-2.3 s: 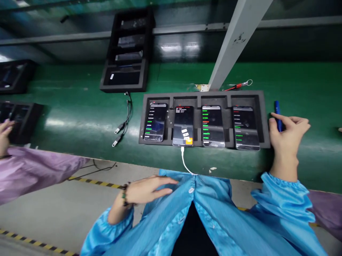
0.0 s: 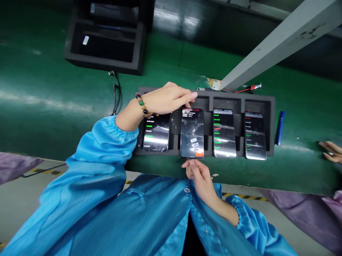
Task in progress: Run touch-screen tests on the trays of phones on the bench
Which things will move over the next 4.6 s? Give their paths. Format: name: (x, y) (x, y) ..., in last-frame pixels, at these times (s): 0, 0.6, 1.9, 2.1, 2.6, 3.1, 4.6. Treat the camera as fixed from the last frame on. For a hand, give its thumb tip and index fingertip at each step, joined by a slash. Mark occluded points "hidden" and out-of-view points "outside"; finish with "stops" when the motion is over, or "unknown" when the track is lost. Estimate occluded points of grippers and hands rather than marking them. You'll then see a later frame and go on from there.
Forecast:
black foam tray of four phones: (206, 122) (206, 122) (206, 122) (206, 122) (206, 122) (203, 127) (275, 130)
white USB cables: (191, 164) (189, 173) (205, 172) (206, 171) (208, 171) (270, 171) (289, 205)
left hand: (200, 95)/(192, 108) (188, 125)/(194, 109) (191, 119)/(195, 107) (191, 109)/(194, 106) (188, 97)/(189, 94) (147, 89)/(147, 93) (256, 107)/(250, 106)
right hand: (191, 159)/(183, 168) (185, 170)/(179, 179) (196, 172)/(201, 152) (199, 171)/(204, 152) (200, 172)/(200, 167) (286, 156)/(275, 148) outside/(322, 188)

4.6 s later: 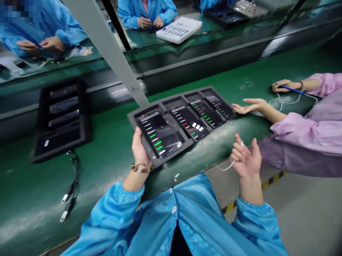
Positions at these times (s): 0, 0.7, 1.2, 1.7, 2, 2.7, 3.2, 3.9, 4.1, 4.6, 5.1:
black foam tray of four phones: (183, 122) (224, 94) (255, 86) stops
white USB cables: (231, 162) hidden hidden (154, 200) (157, 204) (174, 195) (183, 165) (205, 130) (207, 127) (205, 132) (197, 130)
pair of short black adapter cables: (73, 185) (73, 185) (73, 185) (73, 185) (73, 185) (73, 185) (73, 185) (74, 173) (79, 171) (121, 138) (147, 119)
left hand: (139, 125)/(151, 122) (192, 101)/(197, 103) (148, 233)/(158, 217) (140, 208)/(142, 207) (156, 211)/(154, 199) (172, 208)/(171, 208) (179, 164)/(178, 167) (83, 179)/(72, 182) (85, 182)/(83, 186) (120, 146)/(119, 148) (152, 125)/(151, 126)
right hand: (254, 137)/(237, 136) (209, 161)/(207, 161) (159, 198)/(159, 197) (154, 203)/(158, 192) (157, 208)/(154, 202) (175, 209)/(170, 206) (184, 169)/(183, 165) (196, 113)/(201, 114) (195, 110)/(199, 109) (193, 114)/(196, 106) (191, 141)/(202, 125)

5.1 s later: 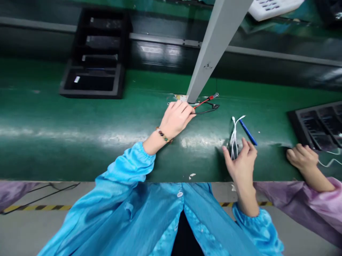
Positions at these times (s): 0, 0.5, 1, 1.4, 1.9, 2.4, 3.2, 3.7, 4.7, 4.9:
white USB cables: (234, 141) (238, 137) (254, 137) (256, 135) (266, 135) (259, 141) (262, 115) (254, 134) (330, 168) outside
left hand: (195, 114)/(192, 114) (203, 119)/(204, 116) (203, 117)/(203, 118) (203, 118)/(203, 118) (203, 118)/(203, 119) (202, 118)/(203, 118) (202, 118)/(202, 119) (202, 119)/(202, 119) (203, 118)/(202, 118) (227, 144)/(227, 144)
right hand: (223, 149)/(243, 138) (243, 146)/(240, 147) (253, 121)/(255, 124) (256, 118)/(262, 115) (263, 123)/(266, 120) (257, 131)/(262, 127) (261, 109)/(262, 108) (249, 120)/(253, 115) (333, 162)/(317, 166) outside/(341, 221)

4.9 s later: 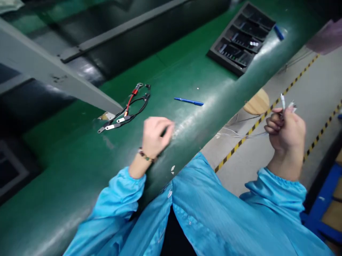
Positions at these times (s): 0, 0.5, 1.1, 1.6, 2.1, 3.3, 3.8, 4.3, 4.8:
black foam tray of four phones: (13, 167) (13, 167) (13, 167) (13, 167) (13, 167) (13, 167) (37, 172) (53, 175) (63, 177)
white USB cables: (283, 114) (312, 130) (238, 80) (207, 87) (205, 87) (177, 103) stops
left hand: (173, 126)/(174, 125) (269, 151)/(254, 157) (188, 47)/(190, 57) (172, 77)/(161, 68) (174, 75)/(163, 66) (101, 130)/(94, 128) unknown
right hand: (287, 105)/(276, 113) (317, 156)/(276, 131) (236, 95)/(225, 97) (211, 107)/(215, 94) (212, 115)/(209, 108) (213, 119)/(216, 109) (204, 119)/(209, 109) (164, 143)/(161, 138) (180, 128)/(178, 123)

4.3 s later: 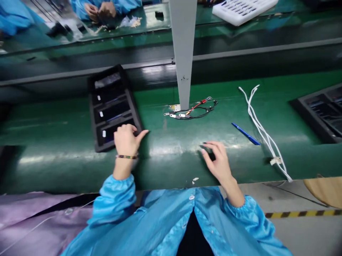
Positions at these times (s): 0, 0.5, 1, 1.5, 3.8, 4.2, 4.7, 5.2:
black foam tray of four phones: (125, 115) (132, 127) (133, 134) hidden (168, 147) stops
right hand: (205, 151)/(204, 146) (228, 149)/(227, 144) (171, 153)/(174, 136) (259, 152)/(263, 147) (265, 157)/(288, 151) (202, 160)/(210, 145) (200, 156)/(207, 147) (200, 154)/(208, 149)

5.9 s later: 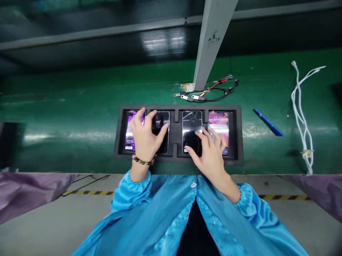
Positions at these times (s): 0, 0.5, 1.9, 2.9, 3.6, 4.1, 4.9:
black foam tray of four phones: (179, 134) (184, 134) (188, 127) stops
left hand: (163, 125)/(153, 112) (129, 128)/(122, 119) (134, 138)/(133, 125) (168, 143)/(169, 131) (140, 135)/(140, 128) (158, 136)/(163, 129) (138, 132)/(140, 126)
right hand: (189, 147)/(197, 134) (198, 147)/(206, 131) (217, 133)/(217, 119) (207, 143)/(200, 132) (250, 130)/(238, 125) (244, 128)/(235, 121) (215, 131)/(205, 125)

